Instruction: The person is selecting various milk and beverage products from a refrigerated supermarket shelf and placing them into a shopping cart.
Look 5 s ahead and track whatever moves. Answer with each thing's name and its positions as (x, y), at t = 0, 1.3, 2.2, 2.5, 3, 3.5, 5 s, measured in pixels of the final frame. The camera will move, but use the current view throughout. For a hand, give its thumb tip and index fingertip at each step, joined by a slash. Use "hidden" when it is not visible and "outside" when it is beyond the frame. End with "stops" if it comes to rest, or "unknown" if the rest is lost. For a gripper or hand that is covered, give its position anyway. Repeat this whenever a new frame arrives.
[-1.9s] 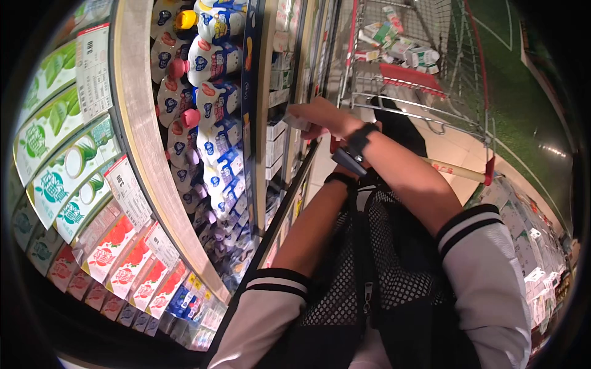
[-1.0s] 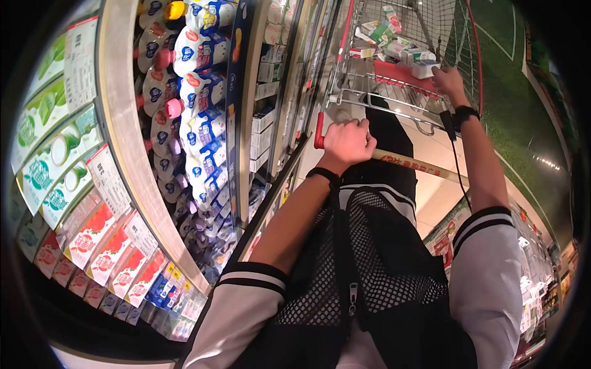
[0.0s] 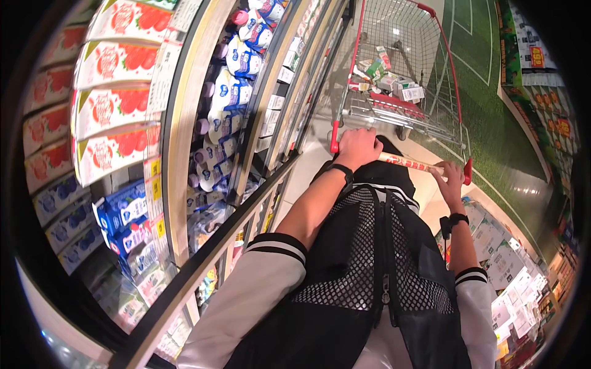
red-trimmed wire shopping cart: (403, 85) (373, 202) (331, 287) (321, 293) (304, 304) (297, 312) (297, 320)
left hand: (378, 141)/(369, 139) (347, 251)/(343, 247) (311, 297)/(309, 292) (304, 305)/(302, 300) (296, 319)/(294, 314) (290, 324)/(288, 320) (289, 332)/(289, 327)
right hand: (432, 168)/(439, 165) (394, 264)/(401, 261) (351, 308)/(356, 303) (343, 313)/(348, 310) (334, 324)/(339, 319) (324, 330)/(329, 325) (321, 335)/(325, 333)

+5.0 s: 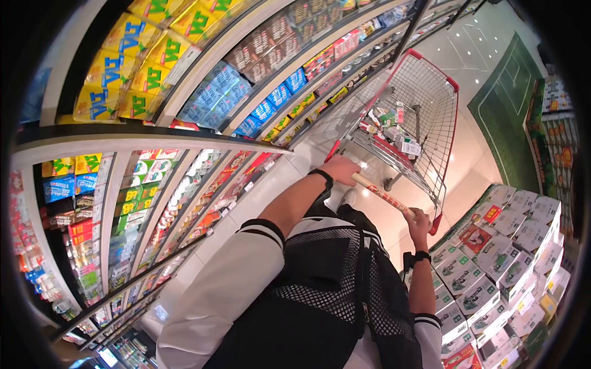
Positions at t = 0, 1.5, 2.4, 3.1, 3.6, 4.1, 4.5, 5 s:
red-trimmed wire shopping cart: (403, 129) (399, 125) (398, 128) (405, 132) (408, 120) (401, 123) (402, 121) (399, 114)
blue drink carton: (296, 80) (296, 80) (293, 83) (306, 89) (392, 96) (388, 125) (379, 128) (322, 167)
left hand: (353, 185)/(354, 174) (357, 175)/(362, 165) (351, 181)/(353, 171) (348, 189)/(352, 180) stops
right hand: (403, 213)/(409, 211) (300, 85)/(303, 64) (294, 87)/(302, 61) (308, 91)/(321, 73) (390, 100)/(409, 91) (385, 125)/(395, 115) (382, 135)/(383, 133) (430, 183)/(432, 182)

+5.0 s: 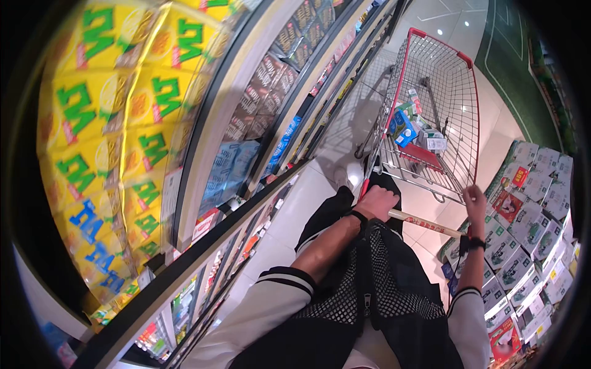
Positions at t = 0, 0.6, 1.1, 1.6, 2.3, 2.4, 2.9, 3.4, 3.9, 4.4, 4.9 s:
red-trimmed wire shopping cart: (427, 125) (420, 149) (408, 173) (417, 188) (382, 201) (374, 206) (346, 223) (345, 224) (356, 215) (358, 224) (358, 227)
pack of white bottles with green labels: hidden hidden hidden hidden hidden hidden hidden hidden (232, 244) (234, 227) (234, 215)
left hand: (389, 212)/(393, 202) (379, 222)/(379, 211) (361, 239)/(360, 228) (352, 246)/(351, 236) (335, 258)/(336, 249) (330, 261)/(331, 252) (314, 274)/(316, 266) (316, 272)/(318, 266) (247, 250)/(227, 240) (241, 229)/(222, 221) (239, 217)/(218, 204)
right hand: (464, 191)/(466, 189) (422, 242)/(429, 235) (416, 255)/(416, 249) (411, 259)/(414, 252) (394, 271)/(394, 264) (390, 272)/(390, 266) (368, 287)/(368, 284) (370, 287)/(369, 282) (362, 287)/(361, 283) stops

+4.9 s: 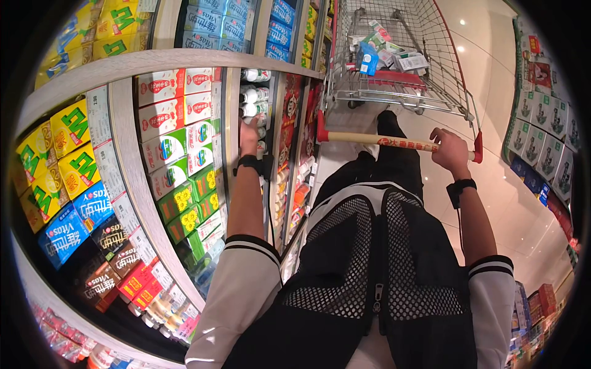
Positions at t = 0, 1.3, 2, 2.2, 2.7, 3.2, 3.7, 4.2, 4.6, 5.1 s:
red-trimmed wire shopping cart: (395, 60) (403, 55) (419, 43) (413, 39) (402, 43) (372, 53) (338, 87) (341, 88) (340, 88) (363, 75)
pack of white bottles with green labels: (256, 121) (316, 95) (421, 73) (408, 71) (381, 69) stops
left hand: (260, 113)/(233, 109) (314, 117)/(301, 93) (415, 70)/(426, 64) (402, 68)/(414, 62) (397, 79)/(397, 71) (323, 123)/(319, 113) (299, 142)/(295, 134) (301, 143)/(303, 141) (294, 158)/(293, 155) (309, 208)/(310, 209)
right hand: (438, 149)/(436, 140) (435, 152)/(435, 141) (436, 153)/(436, 142) (435, 153)/(435, 141) (424, 156)/(425, 144) (418, 152)/(418, 145) (279, 223)/(279, 207) (285, 215)/(282, 207) (338, 167)/(336, 145) (414, 154)/(425, 147)

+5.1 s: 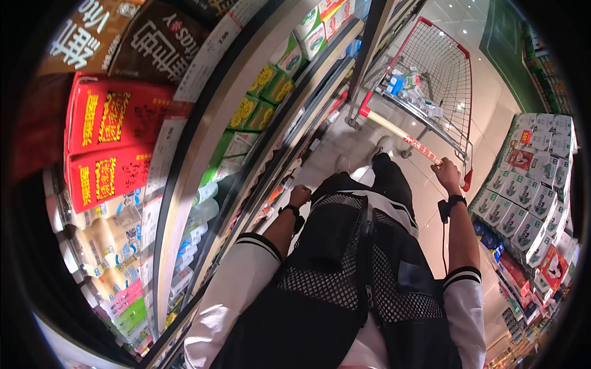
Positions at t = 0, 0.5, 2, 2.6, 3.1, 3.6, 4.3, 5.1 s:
red-trimmed wire shopping cart: (422, 95) (428, 108) (383, 170) (380, 188) (384, 188) (390, 190) (397, 191) (418, 188)
pack of bottles with brown caps: hidden hidden (255, 191) (258, 178) (260, 179) (260, 174) (348, 196) (387, 190)
left hand: (311, 191)/(309, 194) (318, 206)/(317, 207) (265, 200)/(252, 189) (263, 178)/(250, 167) (269, 185)/(257, 170) (267, 183)/(259, 166) (328, 216)/(339, 200) (376, 187)/(387, 182)
right hand: (432, 167)/(440, 165) (424, 166)/(432, 163) (401, 244)/(403, 244) (384, 259)/(385, 258) stops

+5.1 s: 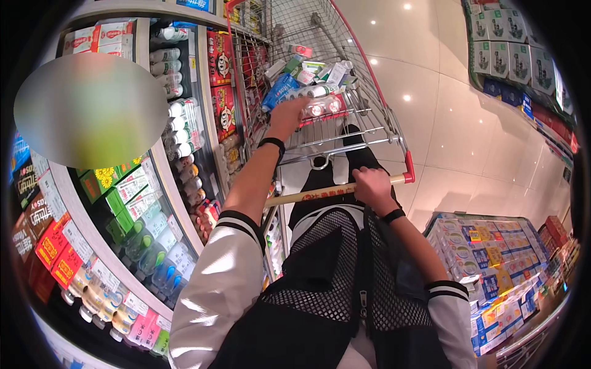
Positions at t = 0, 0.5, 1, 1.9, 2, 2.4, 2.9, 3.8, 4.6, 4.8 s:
red-trimmed wire shopping cart: (316, 88) (304, 90) (284, 92) (267, 134) (268, 134) (294, 136) (305, 145) (295, 145) (301, 125) (307, 127)
pack of bottles with brown caps: (320, 108) (304, 98) stops
red and white drink pack: (208, 220) (208, 220) (208, 220) (208, 220) (208, 220) (208, 220) (208, 220) (216, 217) (232, 219) (249, 210)
left hand: (298, 116)/(308, 102) (303, 123)/(304, 114) (273, 193)/(271, 185) (281, 204)/(271, 190) (282, 207)/(269, 193) (298, 210)/(280, 196) (310, 230)/(293, 218) (222, 225)/(214, 225) (230, 233)/(218, 225) (248, 223)/(236, 213)
right hand: (360, 185)/(361, 181) (360, 186)/(359, 180) (352, 181)/(353, 177) (343, 178)/(345, 172) (343, 178)/(345, 172) (349, 184)/(351, 176) (362, 200)/(363, 194) (362, 218)/(365, 216) (365, 213)/(367, 209) (364, 214)/(366, 211)

